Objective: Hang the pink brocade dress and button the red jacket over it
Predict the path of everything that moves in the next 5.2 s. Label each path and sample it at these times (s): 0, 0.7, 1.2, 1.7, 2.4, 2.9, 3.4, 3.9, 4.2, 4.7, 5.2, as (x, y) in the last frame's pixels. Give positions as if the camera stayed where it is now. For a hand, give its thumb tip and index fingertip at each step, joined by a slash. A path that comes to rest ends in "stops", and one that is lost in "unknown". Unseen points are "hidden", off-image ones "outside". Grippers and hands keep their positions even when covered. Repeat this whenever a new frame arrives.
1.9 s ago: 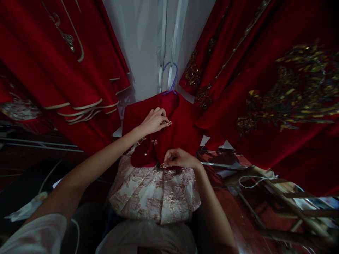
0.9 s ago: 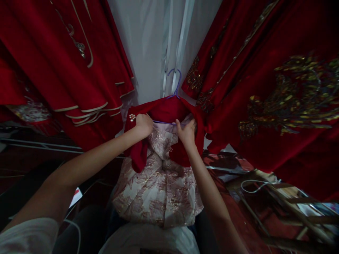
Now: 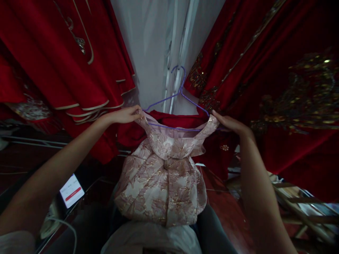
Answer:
left hand: (143, 116)/(142, 115) (141, 131)/(144, 131) (173, 138)/(174, 137) (170, 142)/(171, 141) (167, 140)/(167, 139) (172, 141)/(172, 142) (171, 132)/(173, 135) (127, 118)/(129, 123) (130, 113)/(132, 114) (146, 106)/(148, 109) (132, 113)/(133, 114)
right hand: (214, 112)/(215, 120) (204, 135)/(203, 137) (211, 135)/(209, 133) (227, 138)/(225, 135) (228, 136)/(228, 134) (223, 129)/(220, 128) (205, 115)/(203, 115) (208, 114)/(205, 114) stops

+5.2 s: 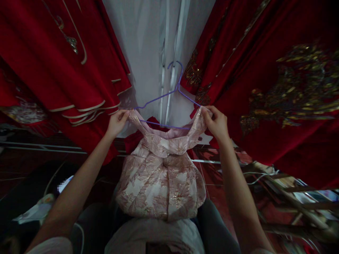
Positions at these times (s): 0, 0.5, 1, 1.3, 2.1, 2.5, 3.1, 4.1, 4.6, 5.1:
red jacket: (132, 140) (132, 140) (133, 144) (133, 143) (127, 133) (133, 126) (154, 130) (163, 113) (172, 114) (168, 113)
left hand: (130, 112)/(131, 113) (143, 102)/(143, 105) (147, 134)/(146, 128) (147, 133)/(147, 129) (133, 118)/(132, 119) (142, 103)/(138, 102) (163, 103)/(160, 102) (159, 106)/(157, 105) (161, 110)/(158, 108) (163, 112)/(162, 111)
right hand: (205, 110)/(202, 110) (203, 111)/(200, 111) (203, 112)/(200, 112) (202, 112)/(199, 112) (203, 112)/(200, 112) (203, 115)/(201, 114) (197, 112)/(196, 118) (199, 106)/(199, 101) (208, 133)/(208, 126) (171, 121)/(172, 119)

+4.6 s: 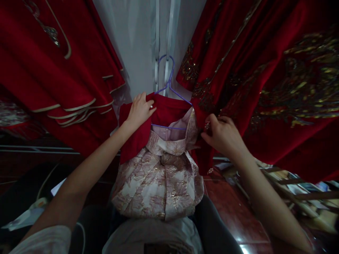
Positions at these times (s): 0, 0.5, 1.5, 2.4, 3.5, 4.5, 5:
red jacket: (164, 113) (162, 112) (163, 112) (164, 115) (162, 136) (162, 139) (162, 139)
left hand: (155, 107)/(152, 106) (157, 110)/(156, 108) (156, 110)/(155, 109) (157, 119)/(155, 115) (159, 127)/(157, 124) (161, 127)/(160, 124) (163, 127)/(161, 126)
right hand: (204, 131)/(204, 124) (166, 120)/(167, 118) (168, 124)/(169, 123) (175, 127)/(180, 122) (162, 128)/(164, 122) stops

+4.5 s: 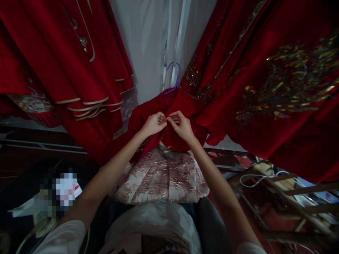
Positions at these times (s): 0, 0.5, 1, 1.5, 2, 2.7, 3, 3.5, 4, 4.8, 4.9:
red jacket: (167, 133) (166, 133) (168, 132) (167, 116) (167, 122) stops
left hand: (166, 123)/(165, 120) (168, 122)/(166, 121) (167, 123)/(168, 123) (169, 126)/(172, 123) (171, 142)/(172, 136) (155, 138)/(153, 135) (155, 136)/(155, 133) (156, 134)/(155, 131) (157, 134)/(156, 132) (153, 136)/(153, 135) (152, 141)/(152, 140)
right hand: (169, 119)/(170, 117) (169, 120)/(171, 117) (169, 122)/(172, 119) (168, 128)/(175, 116) (182, 136)/(185, 132) (163, 141)/(163, 136) (160, 137)/(158, 133) (159, 135)/(158, 133) (160, 134)/(159, 133) (163, 138)/(161, 135) (168, 142)/(166, 141)

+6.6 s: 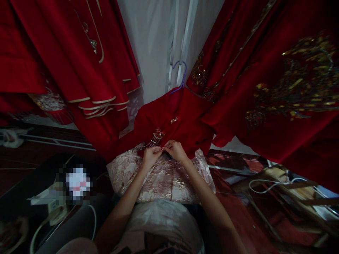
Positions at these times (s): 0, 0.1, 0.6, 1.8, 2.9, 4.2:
red jacket: (171, 123) (171, 123) (171, 123) (172, 123) (174, 127) (173, 108)
left hand: (163, 152)/(162, 149) (162, 151)/(162, 149) (162, 151)/(161, 150) (162, 147)/(161, 147) (171, 126)/(171, 125) (160, 120)/(157, 124)
right hand: (164, 148)/(164, 148) (164, 148)/(164, 148) (164, 148)/(163, 147) (166, 152)/(169, 150) (182, 160)/(183, 155) (179, 109)/(198, 105)

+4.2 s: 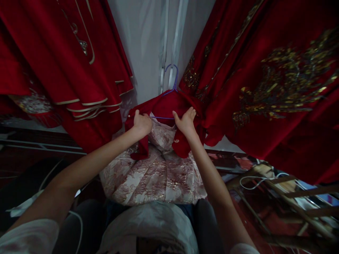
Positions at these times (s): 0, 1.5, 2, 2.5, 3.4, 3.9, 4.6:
red jacket: (165, 109) (139, 150) stops
pink brocade dress: (158, 173) (159, 165) (160, 165) (158, 170) (161, 170) stops
left hand: (153, 122)/(150, 125) (136, 116)/(139, 104) (141, 106)/(142, 106) (137, 128)/(138, 130) (168, 132)/(168, 134) stops
right hand: (172, 110)/(190, 106) (200, 105)/(199, 111) (202, 107)/(202, 109) (203, 130)/(203, 131) (214, 123)/(214, 123) (216, 121)/(214, 121) (213, 118)/(213, 119)

